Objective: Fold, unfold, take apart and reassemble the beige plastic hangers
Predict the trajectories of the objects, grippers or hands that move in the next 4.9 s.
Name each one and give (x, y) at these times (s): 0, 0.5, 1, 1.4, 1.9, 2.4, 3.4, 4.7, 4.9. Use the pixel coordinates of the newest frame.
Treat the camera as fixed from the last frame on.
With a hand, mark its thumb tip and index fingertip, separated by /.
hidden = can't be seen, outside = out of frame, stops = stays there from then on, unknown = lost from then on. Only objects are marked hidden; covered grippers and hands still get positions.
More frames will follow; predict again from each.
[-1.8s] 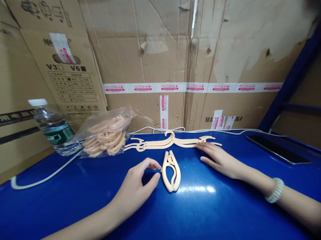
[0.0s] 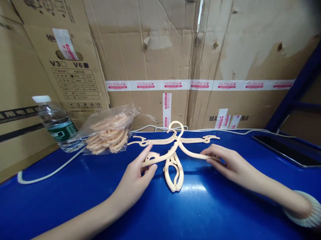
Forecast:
beige folding plastic hanger: (174, 172) (174, 172) (174, 172) (174, 172) (174, 172) (174, 172) (174, 172) (167, 165) (166, 165)
beige folding plastic hanger: (177, 145) (175, 144) (177, 142) (180, 178) (179, 185) (185, 176) (197, 166) (186, 166) (186, 166)
left hand: (157, 163)/(153, 145) (155, 158)/(155, 147) (156, 158)/(153, 144) (159, 159)/(154, 155) (168, 169)/(165, 163) (174, 184)/(181, 175) (169, 191)/(181, 170) (175, 226)/(181, 180) (175, 227)/(180, 180)
right hand: (208, 158)/(202, 158) (217, 154)/(208, 152) (210, 154)/(204, 141) (205, 158)/(199, 149) (198, 190)/(188, 185) (201, 192)/(185, 172) (203, 174)/(189, 156) (197, 183)/(186, 163) (198, 184)/(184, 169)

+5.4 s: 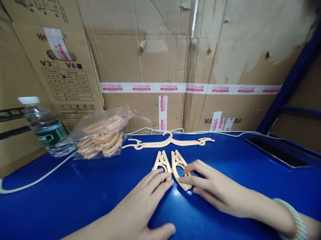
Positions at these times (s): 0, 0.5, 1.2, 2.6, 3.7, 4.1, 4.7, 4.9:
beige folding plastic hanger: (171, 139) (171, 139) (171, 139) (171, 139) (186, 132) (188, 136) (180, 147) (176, 150)
left hand: (170, 232)/(176, 182) (170, 233)/(175, 183) (146, 175)/(155, 164) (152, 173)/(156, 171) (149, 168)/(149, 157) (149, 163)/(139, 147) (154, 166)/(148, 148) (155, 166)/(155, 154)
right hand: (196, 188)/(177, 180) (196, 190)/(175, 179) (199, 179)/(185, 170) (195, 159)/(191, 144) (208, 147)/(211, 149) (209, 153)/(206, 151) (206, 161)/(200, 162) (204, 167)/(196, 166)

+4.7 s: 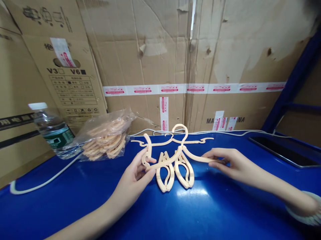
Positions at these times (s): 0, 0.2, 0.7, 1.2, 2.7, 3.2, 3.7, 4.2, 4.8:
beige folding plastic hanger: (165, 173) (165, 173) (165, 173) (165, 173) (165, 173) (165, 173) (165, 173) (165, 173) (158, 168)
beige folding plastic hanger: (184, 170) (184, 170) (184, 170) (184, 170) (184, 170) (184, 170) (184, 170) (184, 170) (176, 166)
beige folding plastic hanger: (181, 148) (177, 151) (176, 148) (174, 146) (179, 181) (182, 181) (202, 166) (203, 170) (194, 166)
left hand: (157, 167)/(150, 149) (157, 167)/(158, 155) (155, 164)/(155, 157) (153, 164)/(154, 155) (169, 185)/(173, 177) (175, 200)/(180, 172) (168, 203)/(176, 190) (176, 224)/(185, 188) (177, 221)/(182, 184)
right hand: (208, 162)/(202, 162) (207, 168)/(198, 166) (214, 156)/(208, 154) (210, 158)/(201, 147) (200, 198)/(182, 178) (202, 197)/(185, 178) (205, 165)/(193, 155) (207, 197)/(192, 157) (194, 186)/(186, 158)

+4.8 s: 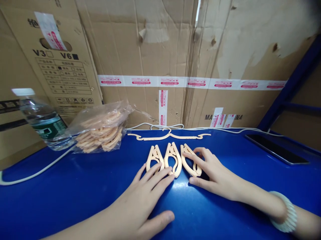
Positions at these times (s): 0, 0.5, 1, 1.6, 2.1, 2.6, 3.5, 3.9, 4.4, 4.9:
beige folding plastic hanger: (155, 162) (155, 162) (152, 162) (151, 161) (151, 162) (150, 162) stops
beige folding plastic hanger: (170, 135) (170, 135) (170, 135) (170, 135) (170, 135) (170, 135) (170, 135) (178, 138) (190, 118) (172, 140)
left hand: (172, 213)/(178, 178) (173, 212)/(176, 177) (171, 210)/(176, 176) (163, 187)/(166, 167) (157, 191)/(167, 168) (163, 197)/(171, 177) (151, 170)/(158, 168) (151, 169)/(158, 167) (145, 153)/(144, 146) (150, 161)/(151, 147)
right hand: (190, 180)/(183, 152) (198, 179)/(189, 159) (198, 185)/(182, 164) (196, 186)/(181, 163) (196, 186)/(181, 163) (196, 183)/(181, 163) (196, 148)/(191, 135) (200, 145)/(198, 147) (214, 138)/(216, 139) (203, 156)/(197, 153)

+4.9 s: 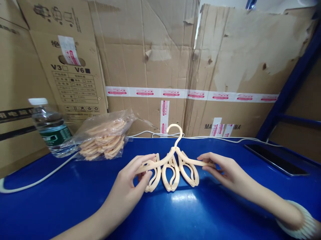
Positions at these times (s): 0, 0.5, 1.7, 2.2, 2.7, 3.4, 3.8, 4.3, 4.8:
beige folding plastic hanger: (152, 173) (152, 173) (152, 173) (152, 173) (152, 173) (152, 173) (153, 170) (153, 160) (153, 156)
beige folding plastic hanger: (171, 173) (171, 173) (171, 173) (171, 173) (171, 173) (171, 173) (172, 171) (170, 159) (167, 148)
beige folding plastic hanger: (189, 169) (189, 169) (189, 169) (189, 169) (189, 169) (189, 169) (190, 168) (185, 157) (179, 146)
beige folding plastic hanger: (175, 149) (174, 151) (178, 188) (178, 182) (183, 185) (205, 165) (206, 164) (205, 159) (195, 147)
clear plastic bag: (104, 125) (104, 125) (104, 125) (104, 125) (104, 125) (104, 125) (104, 125) (104, 125) (97, 125)
left hand: (153, 169)/(155, 155) (153, 165)/(150, 156) (166, 181)/(162, 174) (167, 185)/(172, 178) (170, 209)/(182, 185) (159, 190)/(167, 175) (171, 221)/(176, 182) (173, 205)/(175, 168) (142, 144)/(149, 127)
right hand: (204, 165)/(199, 162) (218, 161)/(204, 156) (195, 198)/(180, 186) (196, 202)/(181, 178) (200, 209)/(181, 188) (202, 172)/(196, 154) (203, 203)/(189, 165) (186, 192)/(178, 160) (184, 163)/(179, 147)

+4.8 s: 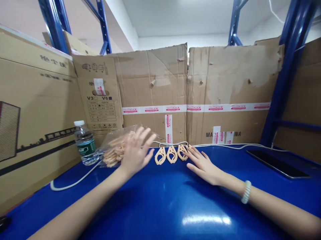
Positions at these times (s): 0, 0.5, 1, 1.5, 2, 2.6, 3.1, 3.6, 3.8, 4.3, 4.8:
beige folding plastic hanger: (183, 153) (183, 153) (183, 153) (183, 153) (194, 152) (220, 170) (213, 189) (201, 223) (196, 207) (199, 184) (192, 174)
clear plastic bag: (118, 138) (171, 147) (190, 200) (192, 202) (189, 197) (188, 202) (189, 200) (189, 196) (189, 196) (184, 193) (181, 193)
left hand: (152, 151)/(156, 137) (156, 176)/(171, 174) (169, 189)/(182, 208) (186, 235)/(189, 216) (188, 220)/(196, 219) (183, 232)/(193, 221) (180, 214)/(188, 221) (180, 214)/(189, 222) (180, 211)/(188, 220) (181, 216)/(191, 223) (182, 215)/(198, 212)
right hand: (186, 166)/(182, 154) (202, 146)/(197, 150) (194, 169)/(187, 159) (189, 190)/(178, 168) (200, 155)/(185, 147) (237, 176)/(227, 172) unknown

